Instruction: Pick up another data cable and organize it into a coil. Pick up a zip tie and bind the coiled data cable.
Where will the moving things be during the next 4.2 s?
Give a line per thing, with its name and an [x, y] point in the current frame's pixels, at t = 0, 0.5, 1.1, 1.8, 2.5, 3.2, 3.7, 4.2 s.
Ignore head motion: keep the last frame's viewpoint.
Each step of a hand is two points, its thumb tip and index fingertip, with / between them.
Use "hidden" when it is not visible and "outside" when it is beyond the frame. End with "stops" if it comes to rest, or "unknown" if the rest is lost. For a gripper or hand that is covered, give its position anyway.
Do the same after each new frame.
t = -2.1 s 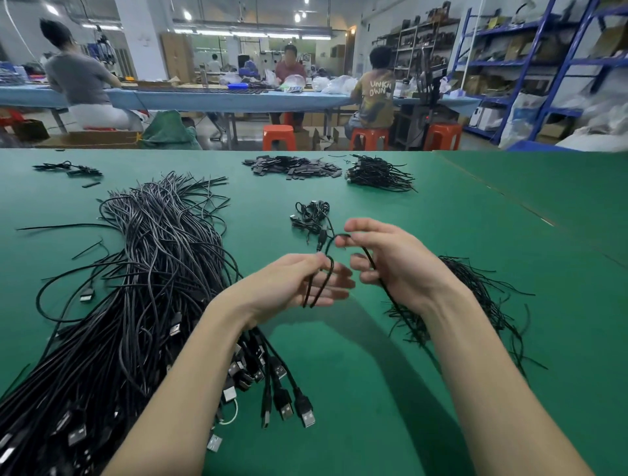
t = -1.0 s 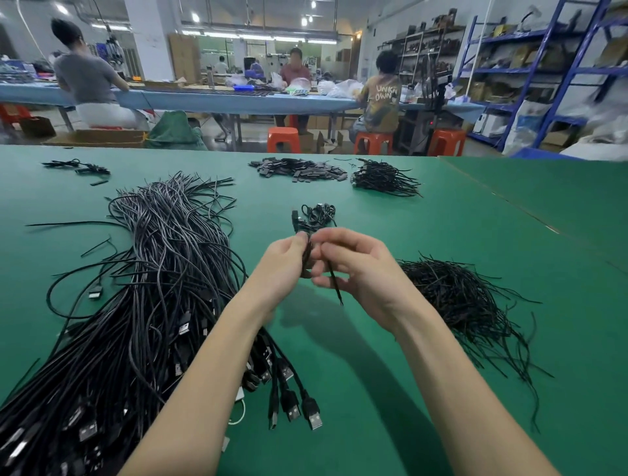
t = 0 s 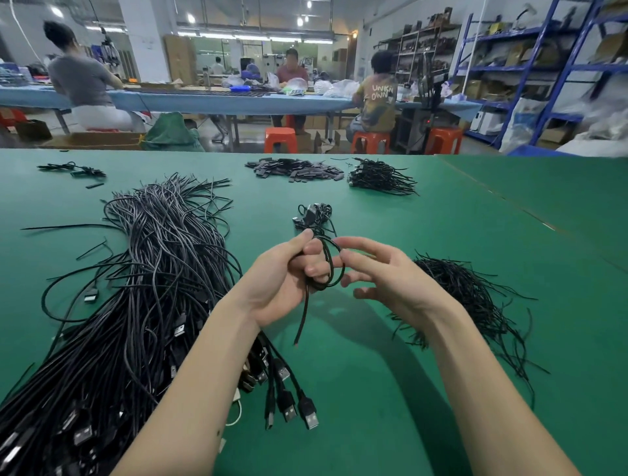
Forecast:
black USB data cable: [322, 263] [332, 260] [334, 261] [321, 260] [319, 262] [325, 263] [330, 259] [338, 262]
thin black zip tie: hidden hidden hidden hidden [354, 243] [316, 259] [340, 261] [335, 256]
left hand: [310, 228]/[306, 249] [326, 240]/[335, 261] [328, 262]/[339, 271] [311, 261]/[310, 266] [309, 262]/[309, 268] [314, 257]/[313, 269] [324, 253]/[321, 261] [337, 264]/[332, 269]
right hand: [338, 254]/[333, 250] [337, 247]/[337, 244] [331, 243]/[329, 261] [385, 287]/[382, 289] [368, 240]/[366, 239] [333, 269]/[327, 264] [345, 270]/[342, 268] [326, 251]/[324, 243]

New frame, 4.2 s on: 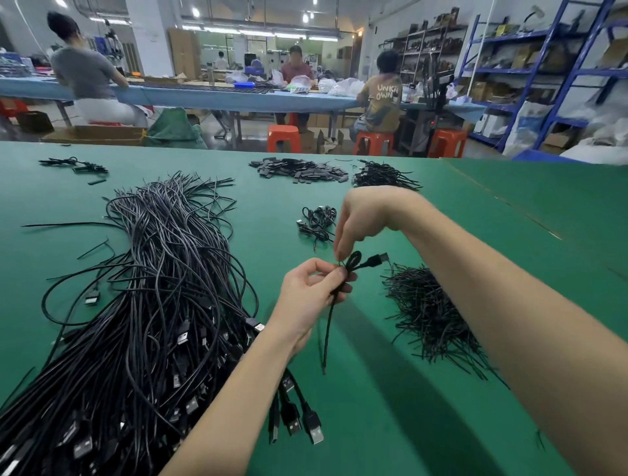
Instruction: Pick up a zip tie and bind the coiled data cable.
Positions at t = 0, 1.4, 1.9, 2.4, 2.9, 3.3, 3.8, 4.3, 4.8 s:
black USB data cable: [345, 270] [320, 258] [319, 259] [329, 252] [325, 255] [323, 252] [323, 257] [321, 256] [336, 250]
thin black zip tie: [341, 263] [329, 249] [331, 255] [338, 253] [332, 257] [331, 252] [332, 252] [333, 254] [343, 252]
left hand: [344, 272]/[339, 276] [325, 248]/[322, 239] [327, 249]/[322, 244] [335, 252]/[328, 245] [331, 248]/[327, 246] [330, 249]/[324, 247] [330, 248]/[325, 250] [328, 247]/[322, 247] [340, 247]/[331, 246]
right hand: [333, 258]/[331, 249] [331, 251]/[334, 254] [338, 264]/[334, 251] [337, 254]/[336, 256] [332, 261]/[337, 252] [329, 257]/[330, 259] [336, 254]/[338, 263] [339, 261]/[342, 251] [339, 263]/[342, 264]

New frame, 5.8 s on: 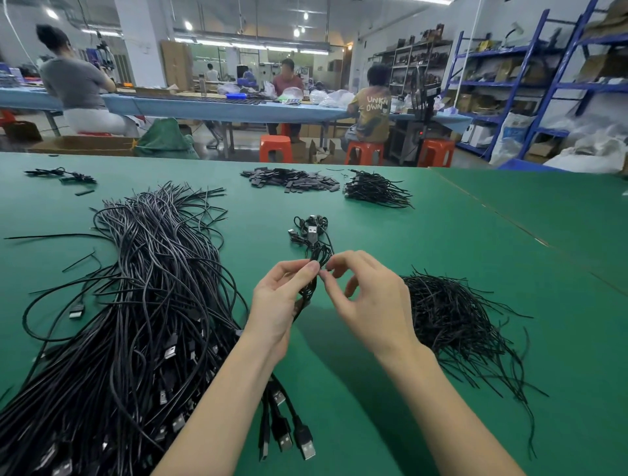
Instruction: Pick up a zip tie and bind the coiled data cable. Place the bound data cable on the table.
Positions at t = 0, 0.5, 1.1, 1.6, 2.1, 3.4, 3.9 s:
black USB data cable: [313, 270] [320, 266] [326, 259] [309, 233] [304, 231] hidden hidden
black USB data cable: hidden hidden hidden hidden hidden [294, 279] [330, 283]
left hand: [317, 268]/[313, 265] [327, 264]/[321, 259] [313, 278]/[310, 274] [330, 304]/[322, 300] [317, 302]/[317, 299] [304, 260]/[312, 297] [343, 239]/[356, 277]
right hand: [319, 272]/[328, 270] [326, 270]/[326, 274] [325, 254]/[328, 254] [304, 247]/[304, 235] [307, 251]/[303, 253] [344, 261]/[337, 275] [357, 236]/[332, 253]

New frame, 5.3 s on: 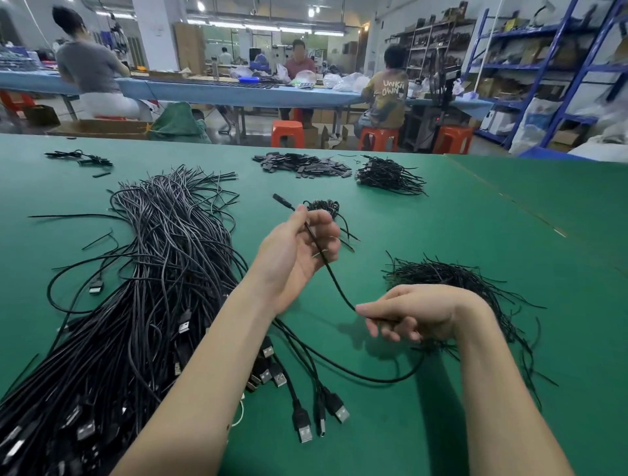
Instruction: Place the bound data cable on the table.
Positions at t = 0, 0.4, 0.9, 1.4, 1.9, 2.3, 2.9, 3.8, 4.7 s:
black USB data cable: [348, 304] [365, 268] [330, 283] [317, 256] [310, 241] [307, 246] [332, 254] [315, 239] [338, 246]
left hand: [304, 206]/[330, 221] [346, 237]/[374, 266] [296, 205]/[336, 205] [312, 209]/[349, 232] [296, 207]/[333, 215] [305, 212]/[339, 226] [329, 235]/[336, 267] [299, 214]/[325, 217] [331, 227]/[339, 244]
right hand: [353, 311]/[370, 335] [365, 218]/[363, 221] [351, 311]/[342, 303] [370, 246]/[371, 246] [326, 279]/[321, 280] [347, 301]/[341, 301] [354, 231]/[339, 232] [346, 270]/[338, 276] [344, 236]/[343, 230]

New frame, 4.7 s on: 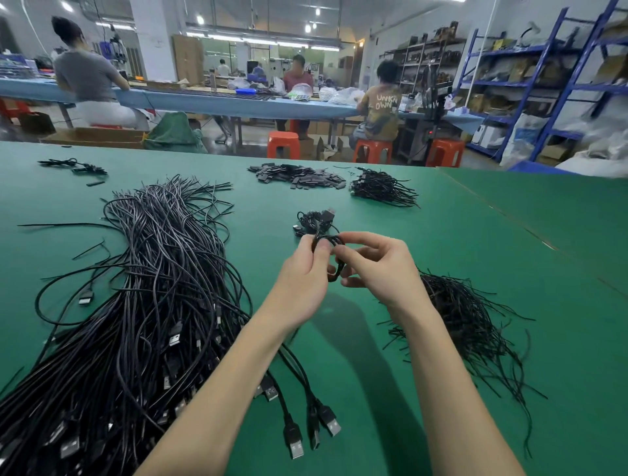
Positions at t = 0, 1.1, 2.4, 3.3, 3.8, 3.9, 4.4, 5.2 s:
black USB data cable: [331, 257] [349, 261] [331, 259] [328, 252] [372, 276] [373, 277] [334, 261] [336, 258]
thin black zip tie: hidden hidden [340, 241] [339, 253] [363, 268] [364, 272] [332, 248] [337, 244]
left hand: [323, 239]/[332, 255] [339, 255]/[334, 263] [321, 260]/[317, 266] [324, 244]/[317, 257] [366, 276]/[352, 282] [367, 280]/[357, 286] [332, 255]/[331, 250] [333, 248]/[340, 247]
right hand: [337, 248]/[336, 242] [341, 248]/[344, 256] [352, 245]/[349, 239] [342, 259]/[338, 257] [370, 273]/[362, 271] [362, 270]/[360, 268] [333, 243]/[327, 249] [340, 242]/[341, 244]

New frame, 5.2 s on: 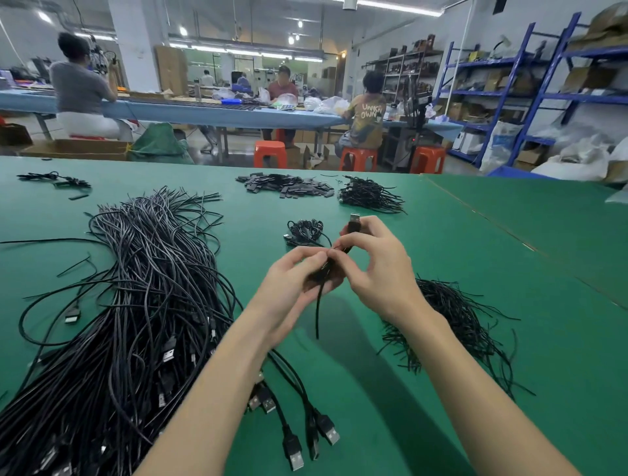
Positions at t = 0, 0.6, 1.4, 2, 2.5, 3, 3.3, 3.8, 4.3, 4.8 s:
black USB data cable: [329, 267] [319, 262] [318, 270] [315, 271] [311, 264] [314, 267] [318, 274] [320, 271] [333, 261] [318, 253]
thin black zip tie: [329, 253] [325, 266] [324, 264] [325, 269] [322, 258] [324, 264] [327, 272] [327, 265] [337, 269] hidden
left hand: [325, 257]/[332, 255] [320, 268]/[309, 254] [319, 268]/[315, 259] [320, 269]/[315, 260] [314, 262]/[308, 253] [317, 265]/[310, 254] [320, 271]/[314, 260] [321, 271]/[323, 254] [331, 270]/[328, 254] [299, 261]/[291, 261]
right hand: [332, 251]/[333, 253] [317, 267]/[318, 274] [325, 266]/[326, 266] [327, 275]/[325, 266] [329, 256]/[333, 250] [331, 266]/[330, 270] [327, 277]/[326, 283] [328, 264]/[332, 281] [336, 261]/[342, 276] [310, 260]/[317, 254]

